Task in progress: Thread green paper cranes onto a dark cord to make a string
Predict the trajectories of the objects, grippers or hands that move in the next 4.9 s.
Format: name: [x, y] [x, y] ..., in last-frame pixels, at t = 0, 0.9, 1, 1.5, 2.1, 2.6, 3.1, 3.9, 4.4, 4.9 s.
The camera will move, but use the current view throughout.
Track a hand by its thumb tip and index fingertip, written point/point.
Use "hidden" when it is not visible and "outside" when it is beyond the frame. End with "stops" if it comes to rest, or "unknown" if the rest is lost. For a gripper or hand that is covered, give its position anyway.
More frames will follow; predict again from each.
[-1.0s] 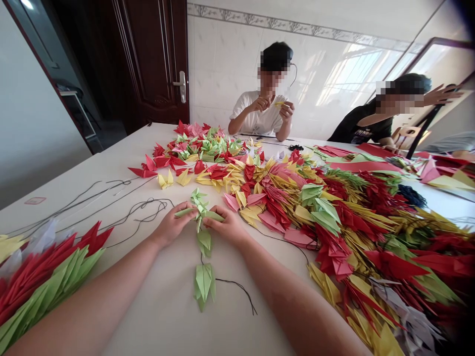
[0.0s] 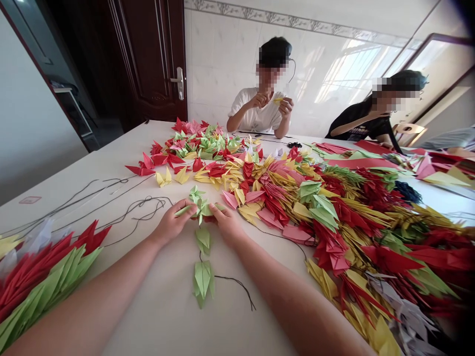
left hand: [196, 207]/[197, 210] [199, 210]/[194, 216] [198, 211]/[193, 215] [196, 220]/[200, 222] [197, 208]/[191, 213] [196, 208]/[189, 212] [203, 217]/[198, 220] [195, 208]/[198, 210] [200, 212]/[192, 217] [199, 210]/[190, 216]
right hand: [208, 204]/[206, 212] [207, 207]/[208, 211] [206, 210]/[209, 211] [218, 212]/[214, 215] [208, 208]/[210, 211] [210, 208]/[213, 213] [212, 212]/[209, 211] [212, 209]/[212, 214] [204, 214]/[202, 217] [205, 213]/[205, 214]

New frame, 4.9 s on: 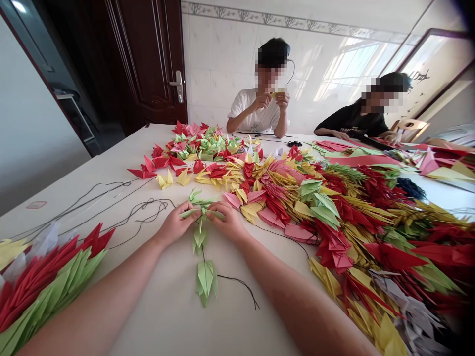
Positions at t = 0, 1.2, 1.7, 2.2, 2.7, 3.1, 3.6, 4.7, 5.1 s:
green paper crane: [200, 237] [201, 235] [209, 226] [205, 221] stops
left hand: [201, 211]/[192, 218] [193, 206]/[191, 209] [214, 241]/[200, 228] [204, 216]/[199, 219] [207, 216]/[202, 219] [209, 218]/[209, 225] [211, 225]/[211, 228] [208, 221]/[206, 226] [208, 222]/[206, 226]
right hand: [207, 214]/[207, 215] [204, 235]/[200, 237] [215, 226]/[215, 232] [213, 219]/[214, 227] [209, 223]/[213, 228] [213, 221]/[215, 231] [216, 219]/[216, 228] [212, 222]/[212, 232] [212, 223]/[214, 233]

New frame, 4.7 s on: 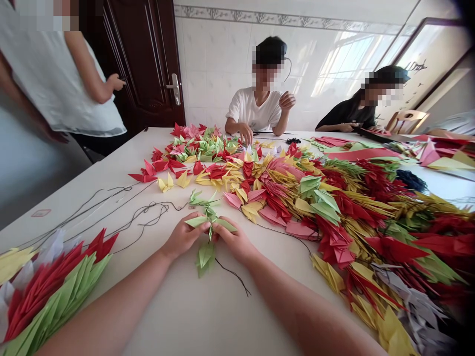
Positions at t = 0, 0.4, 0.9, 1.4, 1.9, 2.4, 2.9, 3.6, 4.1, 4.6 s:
green paper crane: [210, 222] [210, 223] [213, 228] [215, 230] [215, 231] [215, 231] [215, 231] [210, 224] [210, 224] [211, 216]
left hand: [209, 222]/[208, 227] [209, 223]/[207, 227] [214, 228]/[211, 232] [216, 229]/[216, 226] [218, 232]/[217, 232] [218, 232]/[217, 232] [218, 232]/[218, 233] [208, 219]/[211, 221] [208, 219]/[206, 226] [210, 220]/[212, 219]
right hand: [213, 223]/[214, 233] [213, 224]/[216, 234] [222, 215]/[224, 221] [228, 213]/[230, 221] [221, 215]/[223, 222] [219, 216]/[220, 222] [220, 217]/[219, 223] [215, 220]/[216, 227] [213, 222]/[215, 228] [218, 217]/[217, 224]

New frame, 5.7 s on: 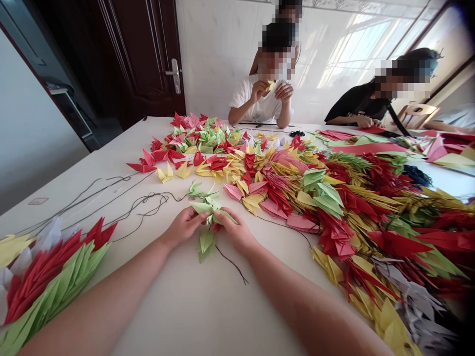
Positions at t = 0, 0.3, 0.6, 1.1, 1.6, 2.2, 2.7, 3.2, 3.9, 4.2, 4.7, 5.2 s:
green paper crane: [211, 211] [208, 214] [209, 215] [204, 203] [203, 205] [207, 209] [216, 209] [213, 202] [220, 198] stops
green paper crane: [206, 244] [206, 244] [206, 244] [206, 244] [196, 233] [200, 246] [212, 240] [207, 247] [222, 214] [211, 215] [218, 211] [218, 213]
left hand: [210, 214]/[209, 219] [211, 213]/[210, 224] [208, 210]/[207, 220] [195, 196]/[202, 200] [201, 200]/[205, 202] [204, 205]/[210, 203] [207, 206]/[208, 205] [204, 203]/[202, 203] [214, 217]/[203, 197] [211, 214]/[210, 210] [209, 210]/[209, 214] [212, 212]/[211, 217]
right hand: [215, 212]/[212, 220] [212, 214]/[211, 222] [208, 219]/[209, 225] [201, 238]/[208, 228] [194, 239]/[195, 228] [207, 264]/[197, 245] [214, 232]/[215, 237] [212, 240]/[219, 245] [226, 212]/[229, 219] [222, 213]/[224, 221] [221, 210]/[222, 219] [220, 208]/[223, 219]

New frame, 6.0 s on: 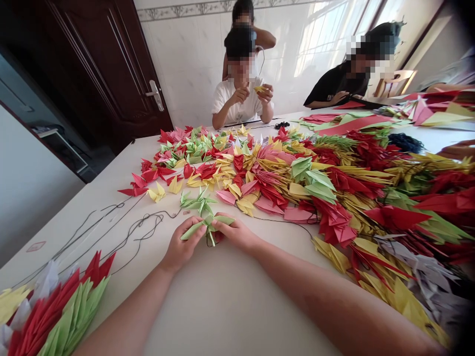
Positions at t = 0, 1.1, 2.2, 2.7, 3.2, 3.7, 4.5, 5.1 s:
right hand: [210, 220]/[215, 229] [211, 222]/[217, 231] [208, 228]/[214, 231] [207, 231]/[212, 232] [210, 221]/[212, 225] [210, 222]/[206, 215] [210, 222]/[210, 224] [210, 224]/[213, 225]

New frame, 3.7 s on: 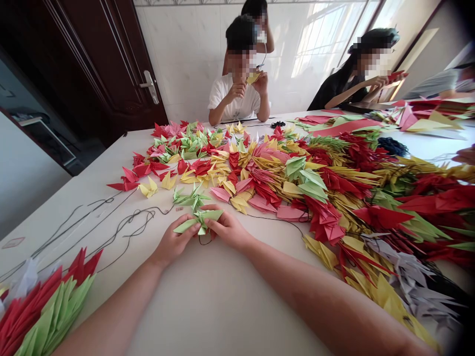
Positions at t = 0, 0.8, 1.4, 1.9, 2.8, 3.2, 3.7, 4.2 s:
left hand: [200, 224]/[199, 226] [198, 223]/[199, 227] [196, 219]/[195, 224] [198, 222]/[195, 226] [197, 221]/[195, 230] [198, 222]/[198, 229] [187, 217]/[188, 221] [198, 225]/[196, 230]
right hand: [203, 218]/[200, 211] [203, 219]/[203, 220] [203, 221]/[206, 221] [203, 222]/[208, 226] [209, 211]/[215, 221] [212, 211]/[212, 220] [206, 213]/[208, 221] [201, 225]/[210, 228]

